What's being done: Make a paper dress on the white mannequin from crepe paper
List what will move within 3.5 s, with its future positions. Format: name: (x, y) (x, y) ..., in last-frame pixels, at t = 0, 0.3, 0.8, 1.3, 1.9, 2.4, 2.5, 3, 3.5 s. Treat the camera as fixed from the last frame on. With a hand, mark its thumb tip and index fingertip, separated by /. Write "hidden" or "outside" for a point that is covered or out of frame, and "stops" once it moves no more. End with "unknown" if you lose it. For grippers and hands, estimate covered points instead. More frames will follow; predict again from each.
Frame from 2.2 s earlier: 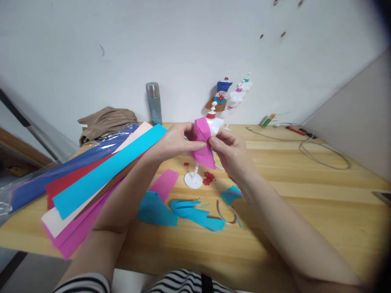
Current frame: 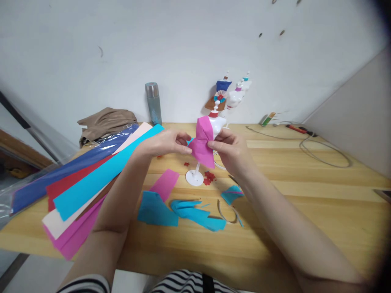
white mini mannequin with red collar on a stand: (216, 125) (222, 121) (229, 118) (225, 120) (220, 122) (217, 123) stops
pink crepe paper dress piece: (203, 143) (206, 139) (209, 136) (207, 137) (204, 138) (201, 139) stops
left hand: (194, 153)/(195, 147) (195, 141)/(197, 138) (203, 139)/(203, 138) (204, 129)/(203, 121) (208, 135)/(207, 126) (206, 136)/(208, 130) stops
right hand: (203, 143)/(206, 137) (208, 138)/(211, 134) (214, 134)/(215, 128) (208, 135)/(211, 131) (204, 138)/(207, 133) (206, 140)/(206, 137) (206, 139)/(207, 137) (205, 138)/(206, 135) (202, 141)/(206, 136)

